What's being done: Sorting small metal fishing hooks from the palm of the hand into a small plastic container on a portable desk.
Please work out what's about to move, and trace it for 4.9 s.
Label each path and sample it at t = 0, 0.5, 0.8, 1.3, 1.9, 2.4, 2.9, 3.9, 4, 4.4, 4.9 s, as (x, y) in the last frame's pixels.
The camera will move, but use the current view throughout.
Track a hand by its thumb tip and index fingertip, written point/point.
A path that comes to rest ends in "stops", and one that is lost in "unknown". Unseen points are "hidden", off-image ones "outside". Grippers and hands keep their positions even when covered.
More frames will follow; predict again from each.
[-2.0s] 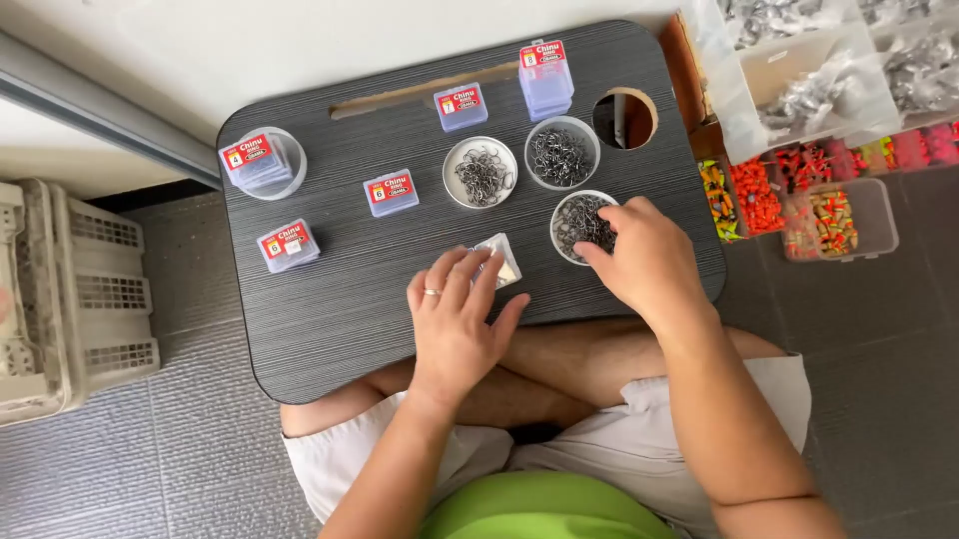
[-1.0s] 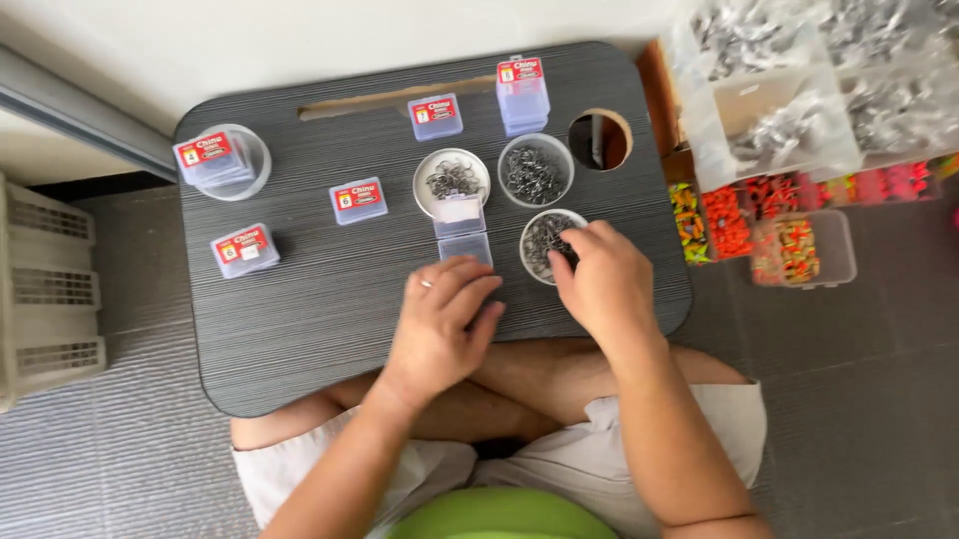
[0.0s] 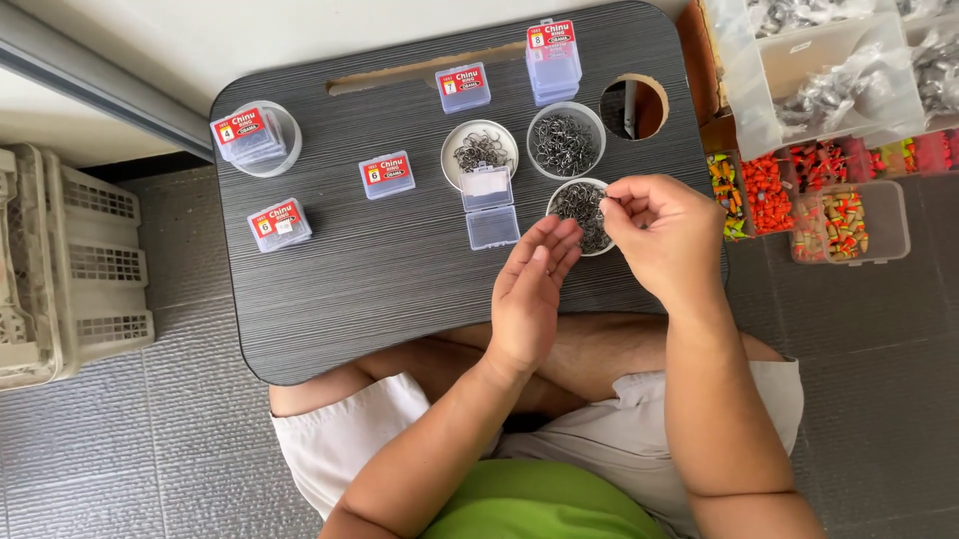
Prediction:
small bunch of metal fishing hooks: (598, 205) (514, 295) (467, 298) (416, 296) (393, 286) (404, 281) (409, 285) stops
left hand: (543, 250)/(556, 217) (472, 245)/(530, 209) (384, 267)/(469, 210) (330, 283)/(403, 213) (312, 275)/(379, 207) (325, 268)/(399, 204) (328, 272)/(409, 207) stops
right hand: (606, 202)/(609, 191) (519, 281)/(505, 271) (515, 292)/(504, 280) (448, 304)/(439, 293) (477, 245)/(471, 241) (462, 251)/(457, 242) (413, 264)/(409, 259) (420, 290)/(413, 285) (422, 281)/(416, 278) (507, 225)/(504, 219) (439, 269)/(428, 263)

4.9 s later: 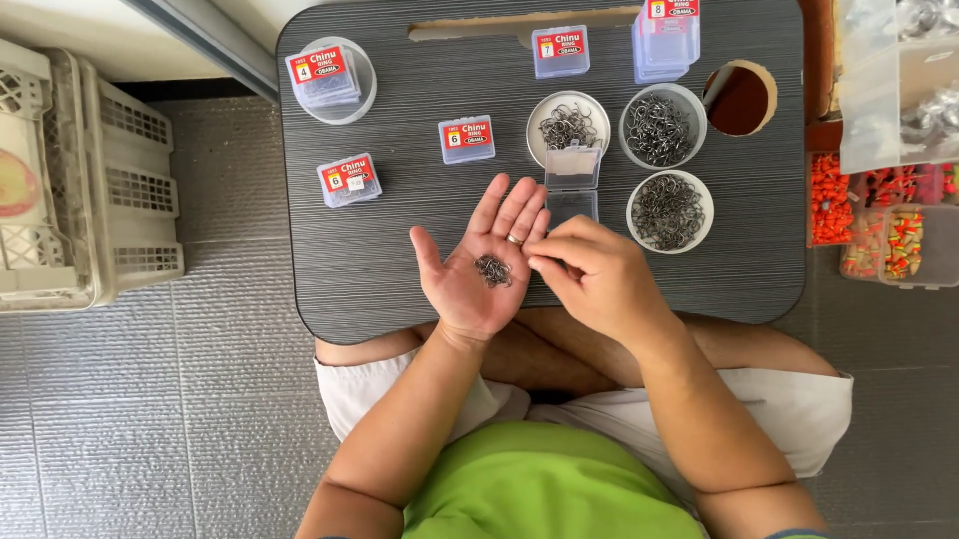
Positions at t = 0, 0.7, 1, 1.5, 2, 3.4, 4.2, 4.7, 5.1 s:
right hand: (537, 255)/(527, 248) (508, 279)/(510, 279) (501, 281)/(506, 280) (576, 235)/(568, 234) (547, 249)/(539, 240) (579, 219)/(584, 203) (510, 270)/(509, 263) (500, 281)/(502, 280) (503, 280)/(499, 275)

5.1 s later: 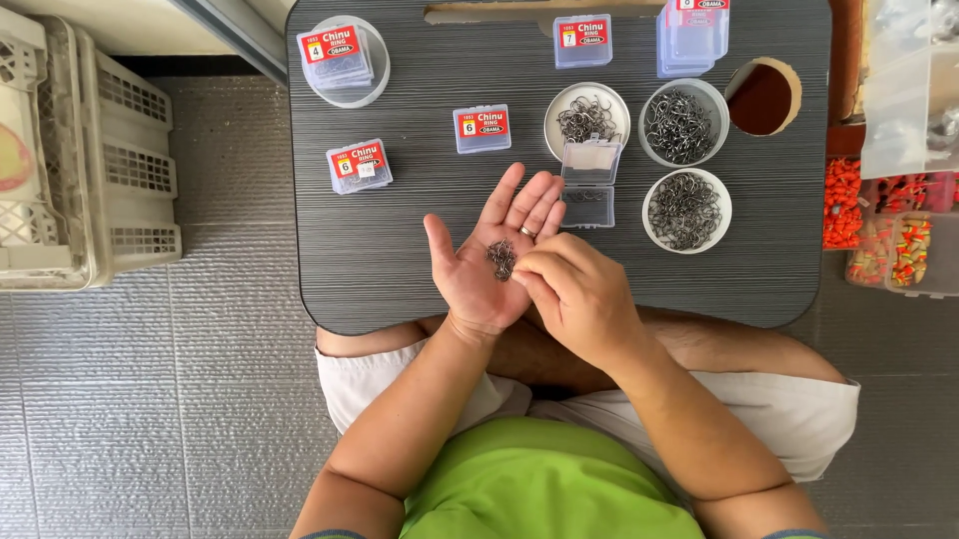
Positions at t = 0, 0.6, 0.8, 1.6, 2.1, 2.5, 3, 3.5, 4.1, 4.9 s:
right hand: (519, 272)/(515, 267) (591, 218)/(595, 197) (540, 243)/(530, 231) (514, 256)/(505, 247) (622, 204)/(617, 192) (617, 205)/(609, 196) (543, 246)/(534, 240) (518, 248)/(514, 241) (539, 240)/(534, 233) (537, 262)/(532, 251)

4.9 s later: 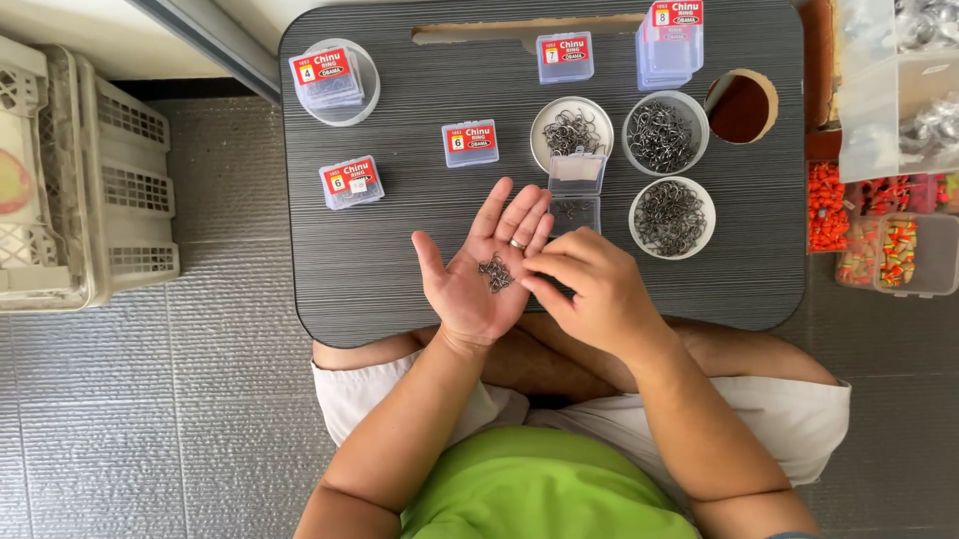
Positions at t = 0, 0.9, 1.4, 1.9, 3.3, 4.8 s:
right hand: (528, 273)/(522, 263) (519, 281)/(511, 278) (520, 281)/(510, 276) (586, 222)/(583, 208) (599, 224)/(601, 219) (610, 225)/(602, 218)

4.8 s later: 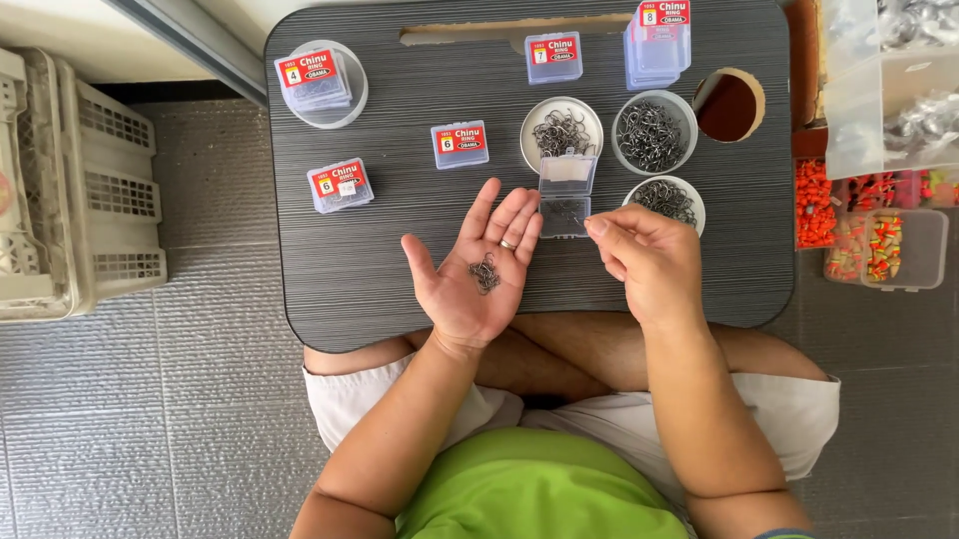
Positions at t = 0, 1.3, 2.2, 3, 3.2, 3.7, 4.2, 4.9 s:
right hand: (600, 225)/(592, 218) (504, 279)/(500, 268) (571, 222)/(570, 216) (505, 273)/(503, 271) (509, 272)/(506, 268) (583, 225)/(577, 224) (582, 220)/(578, 202) (490, 266)/(480, 256)

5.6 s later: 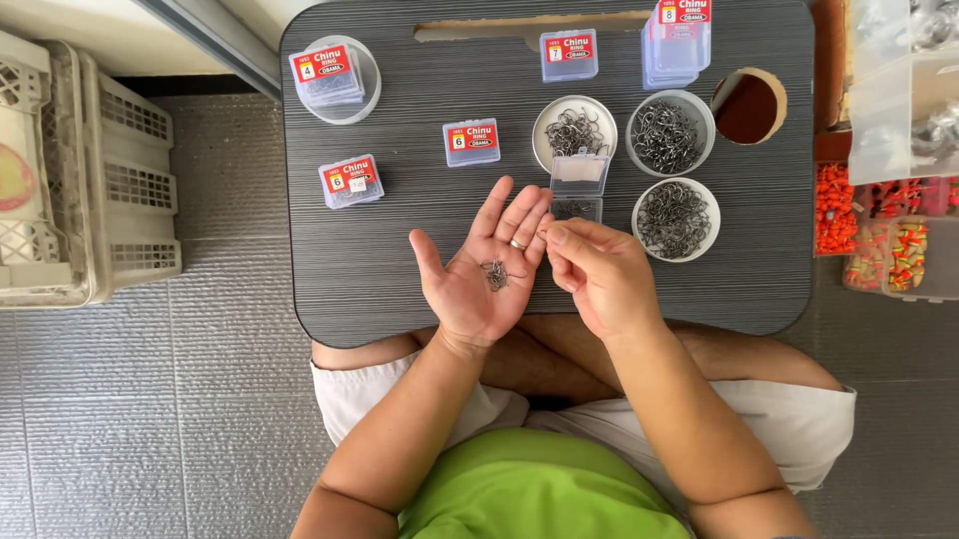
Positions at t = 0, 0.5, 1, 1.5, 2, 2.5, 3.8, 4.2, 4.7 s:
right hand: (558, 234)/(546, 225) (584, 216)/(587, 193) (520, 275)/(519, 268) (520, 281)/(522, 279) (516, 286)/(519, 284) (605, 229)/(599, 226) (506, 265)/(498, 264) (528, 266)/(524, 255) (518, 276)/(511, 275)

